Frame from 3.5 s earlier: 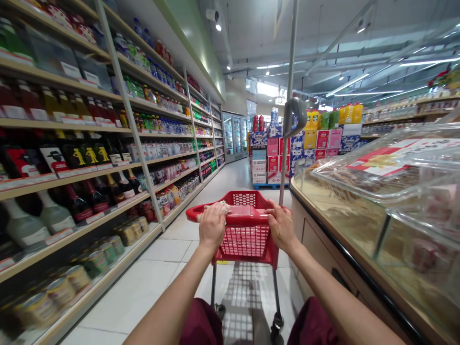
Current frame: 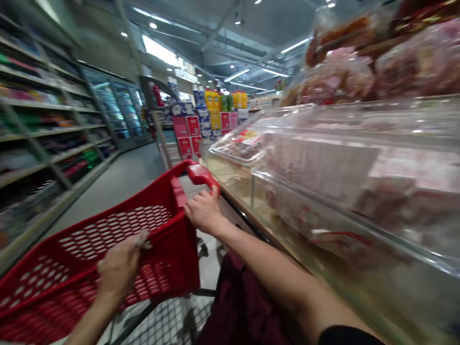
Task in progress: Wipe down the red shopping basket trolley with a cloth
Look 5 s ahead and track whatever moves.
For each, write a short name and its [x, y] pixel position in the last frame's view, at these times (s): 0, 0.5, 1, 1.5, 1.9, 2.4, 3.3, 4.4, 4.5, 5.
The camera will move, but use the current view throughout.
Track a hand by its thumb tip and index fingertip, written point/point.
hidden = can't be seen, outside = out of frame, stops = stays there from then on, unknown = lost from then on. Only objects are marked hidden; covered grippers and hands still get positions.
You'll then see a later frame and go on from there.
red shopping basket trolley: [126, 249] [130, 256] [120, 264] [106, 268] [118, 259] [120, 263] [121, 259] [126, 260] [125, 255] [130, 250]
beige wiping cloth: [142, 240] [105, 275] [54, 307] [172, 232] [200, 203] [188, 199] [203, 192] [153, 233] [203, 191] [210, 196]
left hand: [147, 241]/[154, 227] [107, 279]/[117, 262] [46, 320]/[67, 296] [158, 263]/[150, 233] [130, 277]/[130, 249] [125, 284]/[131, 252] [135, 281]/[139, 248] [130, 290]/[130, 255] stops
right hand: [184, 205]/[190, 208] [187, 209]/[191, 214] [184, 214]/[186, 217] unknown

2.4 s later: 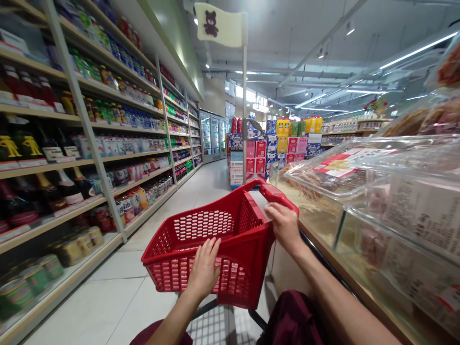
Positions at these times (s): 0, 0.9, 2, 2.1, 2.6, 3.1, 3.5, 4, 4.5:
beige wiping cloth: [269, 213] [281, 211] [238, 231] [282, 210] [287, 216] [284, 213] [275, 239] [272, 227] [241, 227]
right hand: [270, 217]/[260, 211] [275, 222]/[267, 213] [250, 235]/[240, 228] [274, 227]/[266, 215] [285, 240]/[279, 227] [284, 223]/[283, 209] [281, 246]/[271, 232] [272, 246]/[261, 236] [246, 255]/[236, 244]

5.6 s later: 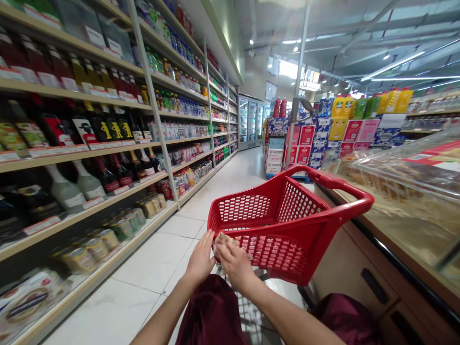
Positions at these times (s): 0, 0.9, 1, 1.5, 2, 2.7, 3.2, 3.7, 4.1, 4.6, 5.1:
red shopping basket trolley: [270, 228] [282, 211] [282, 211] [282, 211] [261, 198] [260, 220] [267, 224] [262, 222] stops
beige wiping cloth: hidden [252, 238] [254, 233] [251, 241] [248, 220] [272, 220] [291, 220] [320, 206] [325, 201] [351, 197] [332, 217]
left hand: [209, 256]/[214, 232] [247, 234]/[242, 233] [246, 233]/[243, 230] [251, 226]/[253, 226] [245, 230]/[246, 225] [223, 241]/[224, 239] [251, 232]/[250, 232] [248, 230]/[248, 232] stops

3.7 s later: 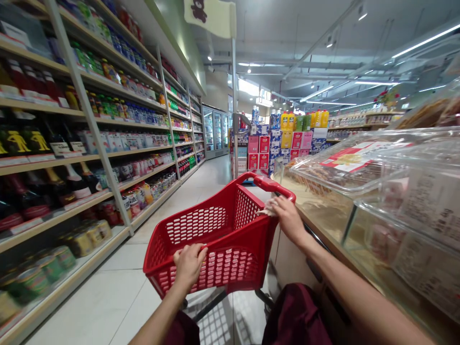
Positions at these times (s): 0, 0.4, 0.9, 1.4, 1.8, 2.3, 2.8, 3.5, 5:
beige wiping cloth: [267, 210] [271, 205] [289, 199] [276, 219] [246, 253] [283, 206] [273, 214] [241, 223] [204, 253]
left hand: [204, 247]/[205, 249] [203, 247]/[204, 248] [203, 247]/[203, 249] [202, 246]/[203, 247] [248, 251]/[250, 250] [211, 256]/[211, 237] [207, 259]/[210, 238] [208, 263]/[210, 239] [186, 273]/[195, 246]
right hand: [277, 209]/[267, 204] [278, 210]/[267, 204] [290, 216]/[282, 203] [286, 233]/[276, 221] [254, 257]/[249, 237] [284, 228]/[279, 210] [279, 230]/[271, 214] [250, 249]/[238, 235] [216, 271]/[204, 259]

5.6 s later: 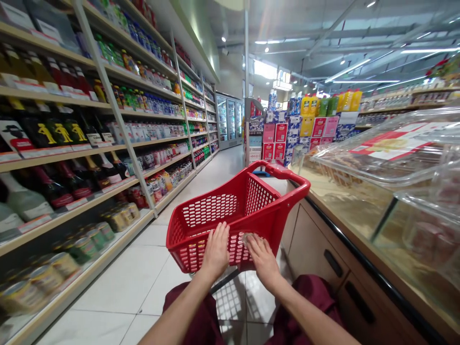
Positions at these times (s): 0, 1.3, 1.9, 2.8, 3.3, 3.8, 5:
beige wiping cloth: [245, 240] [303, 186] [277, 213] [244, 224] [212, 226] [194, 248] [230, 209]
left hand: [221, 248]/[228, 226] [230, 248]/[237, 226] [230, 249]/[237, 228] [215, 250]/[218, 225] [192, 257]/[194, 233] [170, 264]/[170, 240] [209, 251]/[213, 227]
right hand: [254, 245]/[244, 234] [305, 207]/[299, 192] [286, 224]/[276, 209] [254, 238]/[242, 226] [225, 249]/[213, 237] [194, 264]/[186, 252] [241, 230]/[230, 220]

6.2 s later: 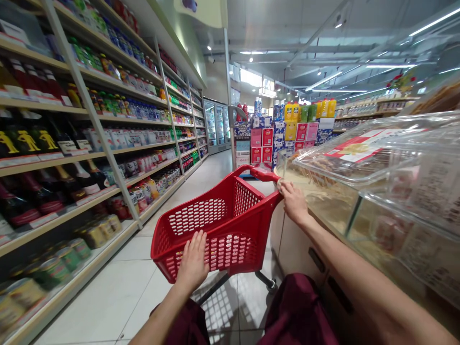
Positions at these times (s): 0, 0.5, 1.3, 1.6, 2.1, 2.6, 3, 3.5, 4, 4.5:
beige wiping cloth: [280, 184] [276, 194] [265, 201] [256, 205] [241, 225] [223, 236] [222, 221] [274, 189] [270, 194] [254, 204]
right hand: [281, 199]/[273, 189] [283, 212]/[273, 200] [274, 221]/[264, 208] [266, 228]/[256, 216] [249, 237]/[238, 226] [230, 247]/[220, 235] [231, 241]/[220, 230] [274, 200]/[266, 193] [271, 206]/[262, 197] [260, 215]/[249, 209]

